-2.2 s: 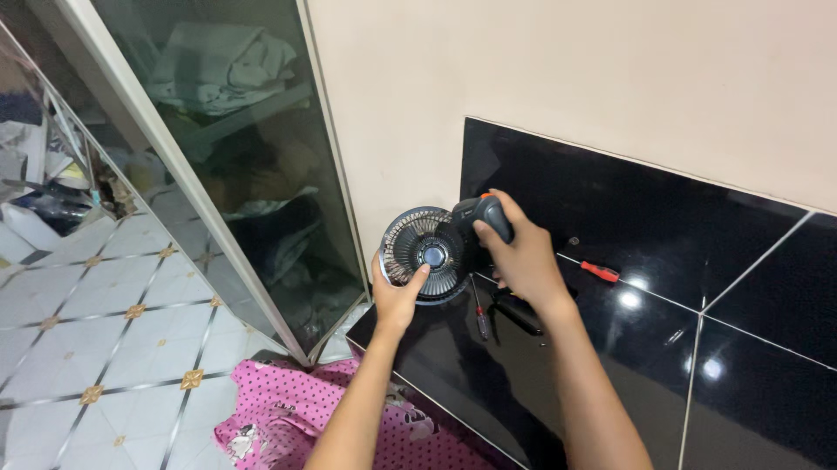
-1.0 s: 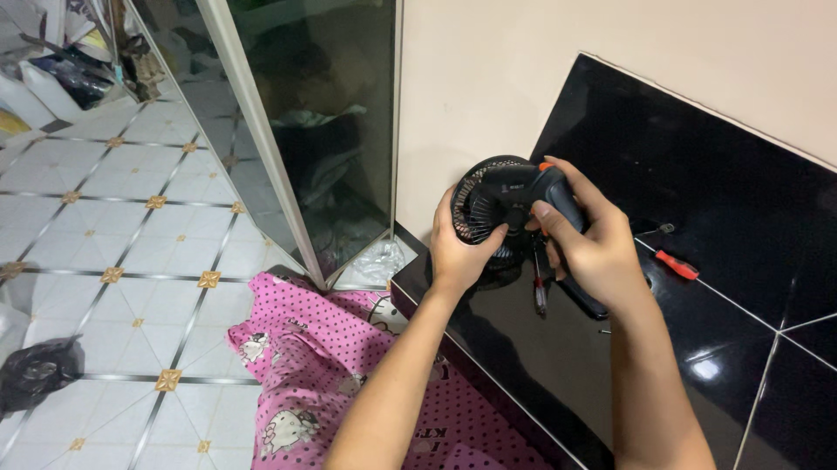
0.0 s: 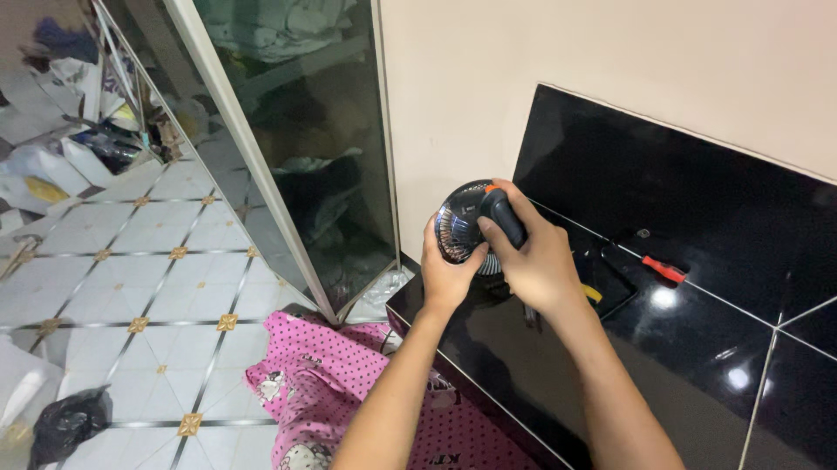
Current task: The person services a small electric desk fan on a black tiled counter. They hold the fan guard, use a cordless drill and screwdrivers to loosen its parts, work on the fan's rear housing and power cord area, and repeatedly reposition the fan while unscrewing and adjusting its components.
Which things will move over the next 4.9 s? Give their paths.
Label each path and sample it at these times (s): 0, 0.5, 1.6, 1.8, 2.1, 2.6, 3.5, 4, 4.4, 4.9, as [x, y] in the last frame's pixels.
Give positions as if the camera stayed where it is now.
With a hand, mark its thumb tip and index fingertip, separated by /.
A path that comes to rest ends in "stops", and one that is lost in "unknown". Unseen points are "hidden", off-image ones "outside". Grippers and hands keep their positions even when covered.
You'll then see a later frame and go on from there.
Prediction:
small black desk fan: [476, 226] [471, 234] [493, 225] [494, 224] [492, 229] [476, 244] [491, 254] [482, 253] [496, 237] [538, 224]
black and orange cordless drill: [497, 211] [577, 179] [566, 222] [566, 221] [569, 236] stops
left hand: [487, 244]/[440, 210] [469, 246]/[427, 216] [493, 240]/[447, 212] [493, 238]/[447, 214] [487, 241]/[443, 219] [465, 257]/[418, 221] [452, 261]/[443, 232] [466, 265]/[442, 234] [480, 254]/[455, 234] [526, 237]/[495, 220]
right hand: [479, 216]/[494, 168] [574, 200]/[597, 172] [564, 243]/[585, 213] [571, 244]/[583, 216] [609, 210]/[613, 197] [501, 287]/[545, 247] [511, 282]/[535, 256] [506, 289]/[549, 250] [643, 283]/[639, 274] [596, 299]/[599, 281]

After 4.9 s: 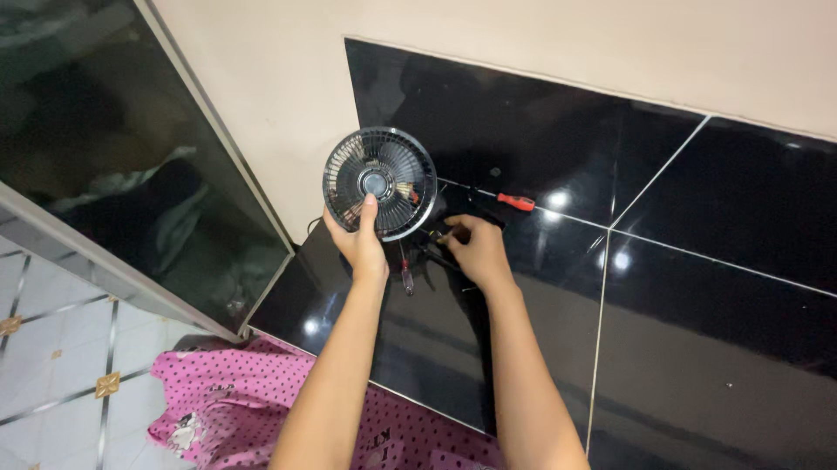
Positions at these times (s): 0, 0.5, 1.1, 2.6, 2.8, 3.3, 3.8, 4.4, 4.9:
small black desk fan: [379, 183] [357, 179] [368, 176] [360, 204] [357, 208] [368, 209] [363, 205] [348, 180] [349, 179]
small metal screwdriver bit: [468, 290] [468, 290] [468, 290] [468, 290] [455, 275] [464, 257] [442, 250] [418, 243] [418, 243]
left hand: [370, 199]/[339, 189] [346, 197]/[324, 195] [362, 191]/[327, 186] [350, 223]/[323, 217] [344, 227]/[324, 223] [360, 226]/[327, 219] [351, 223]/[326, 220] [341, 193]/[309, 201] [343, 194]/[309, 196]
right hand: [450, 238]/[449, 221] [495, 207]/[499, 200] [506, 200]/[508, 193] [465, 248]/[465, 245] [458, 276]/[459, 265] [467, 267]/[468, 255] [438, 247]/[437, 240] [452, 220]/[445, 183] [430, 188]/[440, 189]

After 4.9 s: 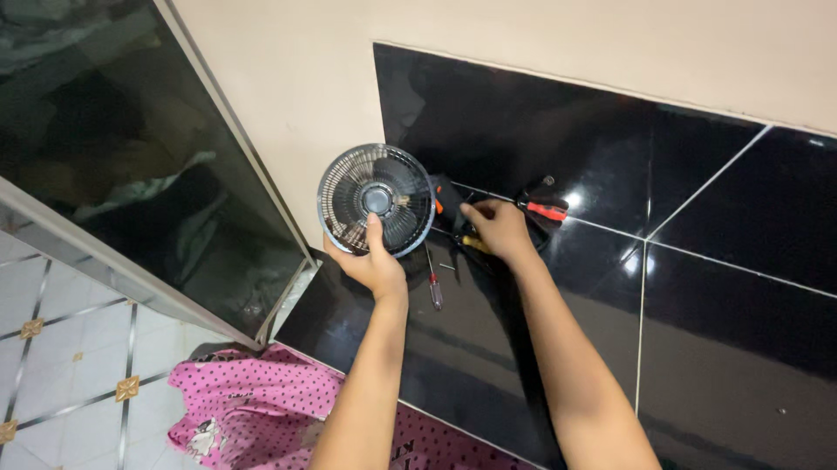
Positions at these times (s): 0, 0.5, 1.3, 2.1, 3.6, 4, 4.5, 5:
small black desk fan: [375, 200] [362, 196] [393, 197] [419, 197] [364, 224] [350, 243] [353, 247] [351, 250]
left hand: [369, 218]/[330, 218] [351, 214]/[322, 216] [397, 222]/[340, 215] [429, 227]/[360, 201] [354, 245]/[309, 232] [334, 260]/[292, 238] [330, 269]/[317, 248] [326, 270]/[318, 251]
right hand: [462, 208]/[472, 209] [467, 210]/[484, 204] [477, 200]/[478, 204] [507, 221]/[500, 207] [413, 246]/[415, 243] [362, 295]/[365, 292] [371, 296]/[372, 293] [340, 327]/[336, 320]

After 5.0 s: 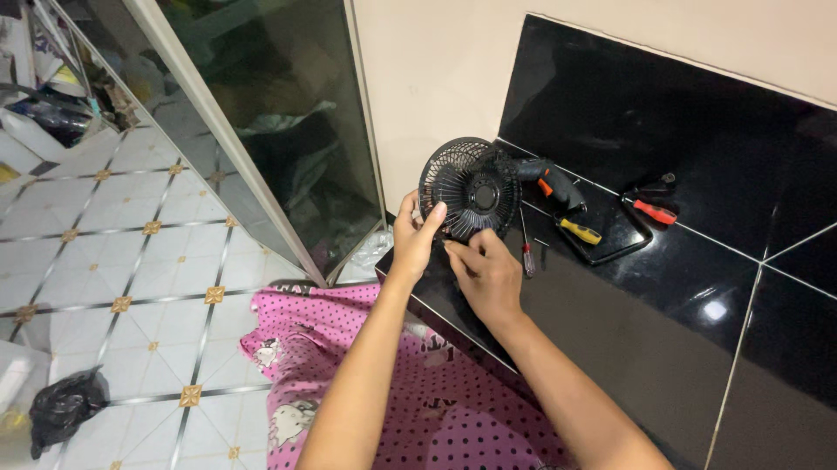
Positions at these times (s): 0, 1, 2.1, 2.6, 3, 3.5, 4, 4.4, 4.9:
left hand: [440, 206]/[433, 191] [441, 209]/[415, 205] [431, 217]/[439, 243] [430, 218]/[438, 247] [428, 219]/[438, 245] [446, 243]/[448, 245] [453, 219]/[430, 196] [444, 218]/[442, 218] [443, 216]/[436, 214]
right hand: [450, 251]/[450, 244] [447, 250]/[447, 244] [453, 253]/[447, 242] [450, 254]/[448, 245] [452, 259]/[445, 244] [465, 244]/[460, 236] [459, 254]/[453, 245] [452, 261]/[450, 255] [464, 255]/[489, 257]

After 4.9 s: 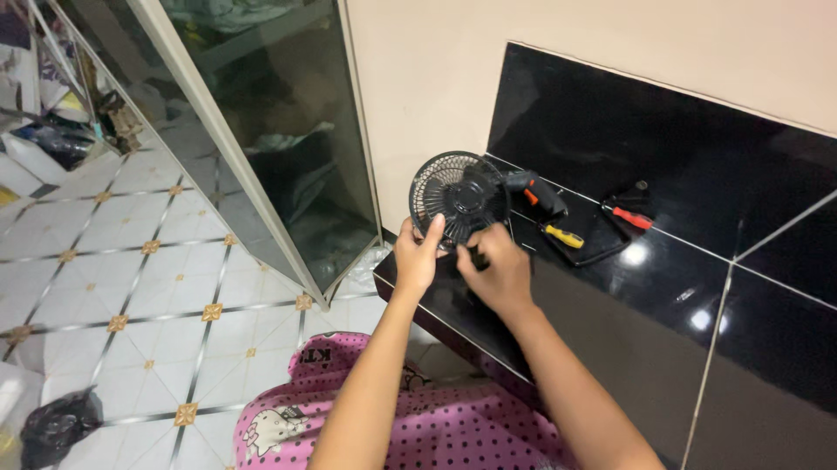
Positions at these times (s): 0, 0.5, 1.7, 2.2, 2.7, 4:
small black desk fan: [459, 200] [467, 192] [484, 186] [488, 188] stops
yellow-handled screwdriver: [564, 236] [564, 236] [561, 236] [535, 236] hidden [518, 249]
left hand: [439, 217]/[433, 217] [457, 206]/[453, 211] [472, 207]/[460, 203] [479, 212]/[457, 198] [482, 215]/[456, 206] [478, 219]/[455, 208]
right hand: [459, 249]/[481, 249] [579, 230]/[585, 230] [563, 237]/[576, 223] [533, 235]/[539, 226] [527, 251]/[523, 249] [509, 247]/[518, 248]

